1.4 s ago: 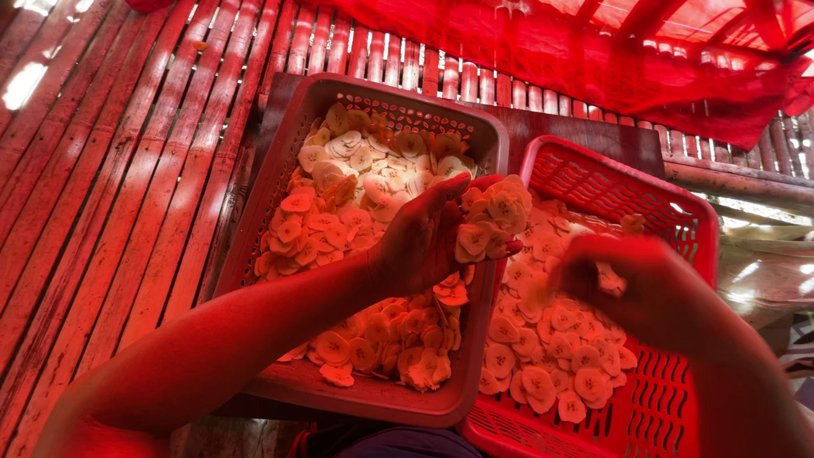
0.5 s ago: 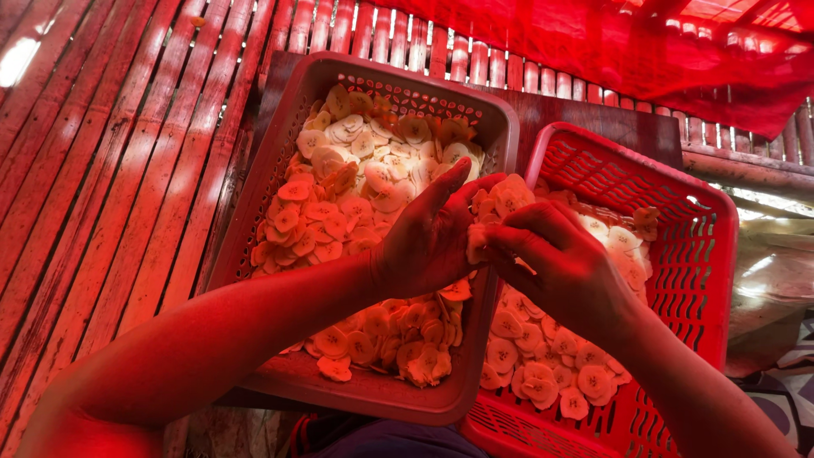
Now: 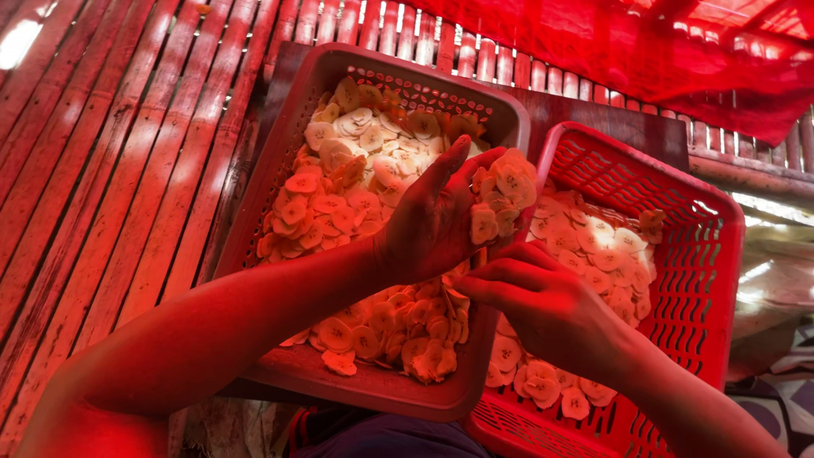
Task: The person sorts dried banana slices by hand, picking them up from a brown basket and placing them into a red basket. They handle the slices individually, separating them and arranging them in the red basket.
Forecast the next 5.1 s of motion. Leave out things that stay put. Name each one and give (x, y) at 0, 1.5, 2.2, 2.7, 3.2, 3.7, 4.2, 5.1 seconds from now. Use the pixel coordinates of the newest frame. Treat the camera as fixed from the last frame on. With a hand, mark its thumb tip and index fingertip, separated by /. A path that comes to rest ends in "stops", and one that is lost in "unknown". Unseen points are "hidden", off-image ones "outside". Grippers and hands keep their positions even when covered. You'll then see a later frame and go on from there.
bunch of banana slices: (502, 193) (523, 208) (516, 200) (517, 193) (521, 216) (513, 216) (525, 220) (500, 225)
left hand: (456, 142)/(514, 153) (517, 216)/(533, 221) (522, 224)/(531, 225) (509, 208)/(523, 208) (516, 232)/(523, 236) (486, 160)/(530, 202) (501, 235)/(506, 158) (497, 190)/(510, 184)
right hand: (493, 308)/(465, 287) (564, 216)/(571, 208) (553, 228)/(551, 213) (623, 272)/(617, 266) (570, 279)/(572, 252) (535, 375)/(535, 368) (567, 236)/(581, 190) (543, 226)/(538, 213)

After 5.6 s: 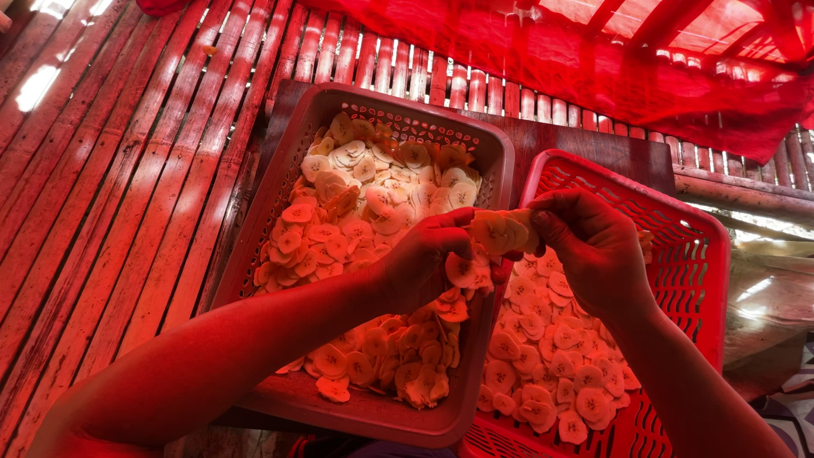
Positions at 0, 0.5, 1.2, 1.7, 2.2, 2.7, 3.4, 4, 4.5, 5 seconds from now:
bunch of banana slices: (490, 242) (492, 236) (496, 231) (486, 214) (490, 221) (496, 217) (489, 214) (488, 213) (505, 228) (506, 230)
left hand: (468, 249)/(511, 226) (475, 209)/(516, 231) (483, 229)/(510, 223) (476, 211)/(492, 223) (464, 203)/(494, 229) (479, 219)/(494, 231) (482, 228)/(489, 223) (484, 228)/(489, 227) (485, 235)/(499, 241) (477, 216)/(494, 249)
right hand: (543, 219)/(534, 212) (544, 207)/(538, 192) (518, 240)/(525, 218) (520, 250)/(523, 238) (520, 248)/(513, 233) (537, 240)/(537, 224) (518, 248)/(536, 217) (521, 240)/(521, 229) (620, 355)/(617, 346) (546, 259)/(548, 221)

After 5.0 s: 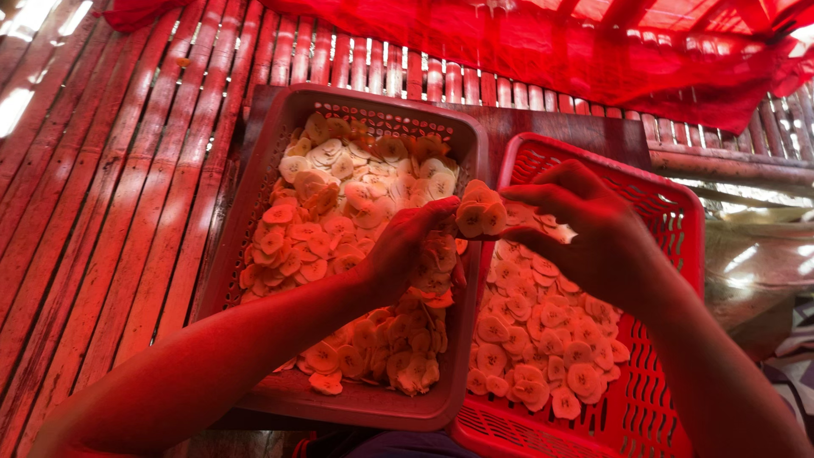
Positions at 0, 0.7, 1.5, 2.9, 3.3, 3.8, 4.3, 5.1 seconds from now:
bunch of banana slices: (478, 212) (467, 198) (470, 204) (474, 207) (479, 216) (465, 210) (465, 207) (454, 206)
left hand: (449, 201)/(469, 232) (443, 191)/(471, 206) (453, 202)/(476, 233) (454, 208)/(479, 217) (463, 210)/(481, 218) (445, 187)/(472, 212) (447, 196)/(463, 223) (447, 198)/(464, 174)
right hand: (517, 237)/(516, 199) (528, 315)/(526, 317) (476, 239)/(482, 212) (550, 284)/(534, 275) (504, 215)/(496, 201) (502, 216)/(480, 199) (476, 238)/(481, 199) (534, 194)/(522, 184)

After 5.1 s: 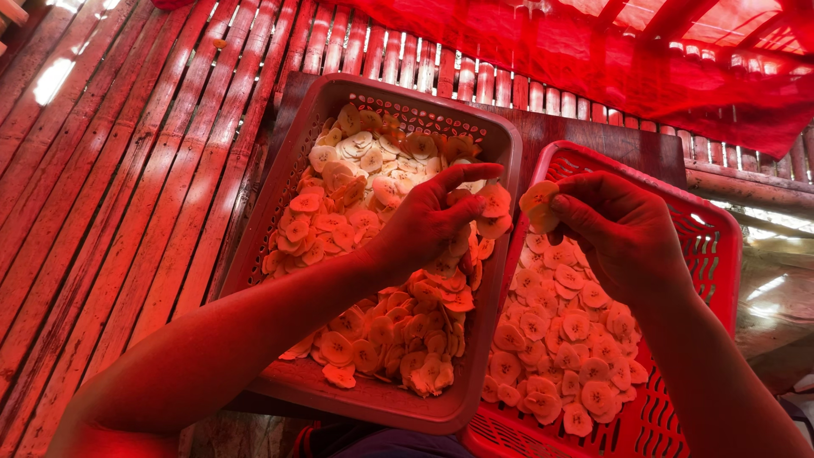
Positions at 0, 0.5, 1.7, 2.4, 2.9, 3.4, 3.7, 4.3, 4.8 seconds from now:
bunch of banana slices: (487, 210) (498, 233) (503, 226) (500, 218) (507, 212) (510, 218) (509, 221) (504, 212) (512, 220)
round banana slice: (539, 205) (514, 213) hidden hidden hidden hidden hidden hidden hidden
round banana slice: hidden hidden hidden (507, 213) (576, 193) (598, 255) hidden hidden hidden
round banana slice: hidden hidden hidden hidden hidden hidden hidden (509, 211) (633, 231)
left hand: (481, 201)/(500, 178) (504, 229)/(516, 236) (494, 234)/(513, 209) (494, 234)/(508, 222) (491, 219)/(501, 208) (493, 223)/(501, 216) (494, 225)/(502, 219) (491, 215)/(500, 221) (495, 219)/(506, 218)
right hand: (571, 204)/(560, 192) (538, 225)/(537, 212) (586, 234)/(578, 224) (507, 244)/(514, 213) (604, 195)/(601, 183) (616, 246)/(602, 242) (624, 227)/(628, 223) (518, 249)/(517, 228) (643, 230)/(638, 221)

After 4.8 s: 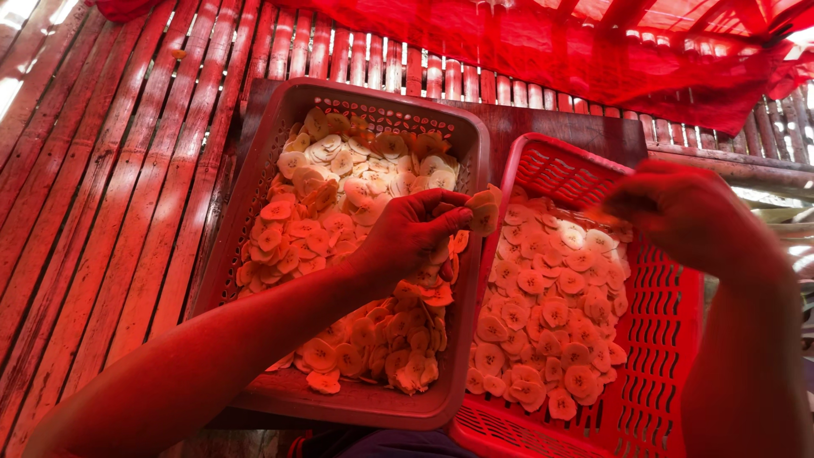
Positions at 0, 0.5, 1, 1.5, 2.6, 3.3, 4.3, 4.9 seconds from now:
bunch of banana slices: (481, 211) (481, 214) (476, 204) (475, 204) (482, 217) (471, 218) (466, 224) (442, 228)
round banana slice: (598, 214) (621, 222) hidden hidden hidden hidden hidden hidden
round banana slice: hidden hidden (480, 200) (547, 174) hidden hidden hidden hidden
round banana slice: hidden hidden hidden hidden hidden (480, 219) (481, 220) (552, 206)
left hand: (464, 212)/(476, 210) (464, 216)/(476, 215) (459, 206)/(475, 211) (455, 204)/(469, 207) (465, 211)/(480, 214) (457, 212)/(472, 203) (462, 213)/(468, 214) (440, 182)/(471, 212)
right hand: (607, 212)/(601, 203) (621, 217)/(618, 214) (490, 237)/(485, 216) (562, 175)/(557, 167) (506, 217)/(489, 206) (507, 210)/(501, 200) (536, 187)/(539, 185) (565, 203)/(568, 200)

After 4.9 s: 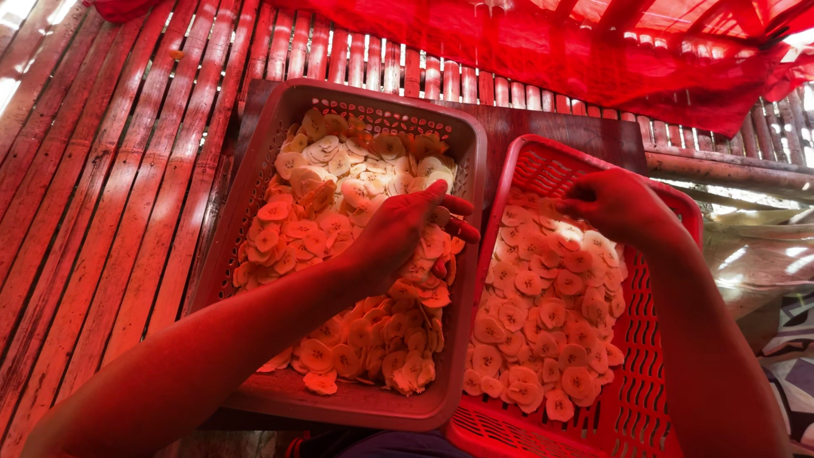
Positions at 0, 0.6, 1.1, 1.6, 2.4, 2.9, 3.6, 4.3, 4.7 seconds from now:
bunch of banana slices: (439, 229) (457, 228) (455, 223) (448, 218) (455, 220) (460, 214) (455, 209) (441, 227) (418, 314)
round banana slice: hidden (464, 240) (485, 213) (536, 199) hidden hidden hidden hidden hidden
left hand: (437, 183)/(468, 213) (442, 227)/(461, 183) (442, 224)/(460, 181) (440, 226)/(454, 175) (434, 222)/(456, 180) (452, 232)/(458, 180) (440, 211)/(458, 177) (425, 187)/(454, 194) (387, 337)/(424, 342)
right hand: (562, 205)/(565, 201) (527, 226)/(525, 198) (505, 211)/(491, 213) (553, 199)/(556, 201) (470, 245)/(470, 206) (492, 219)/(489, 199) (479, 237)/(491, 209) (505, 220)/(492, 205) (440, 369)/(421, 361)

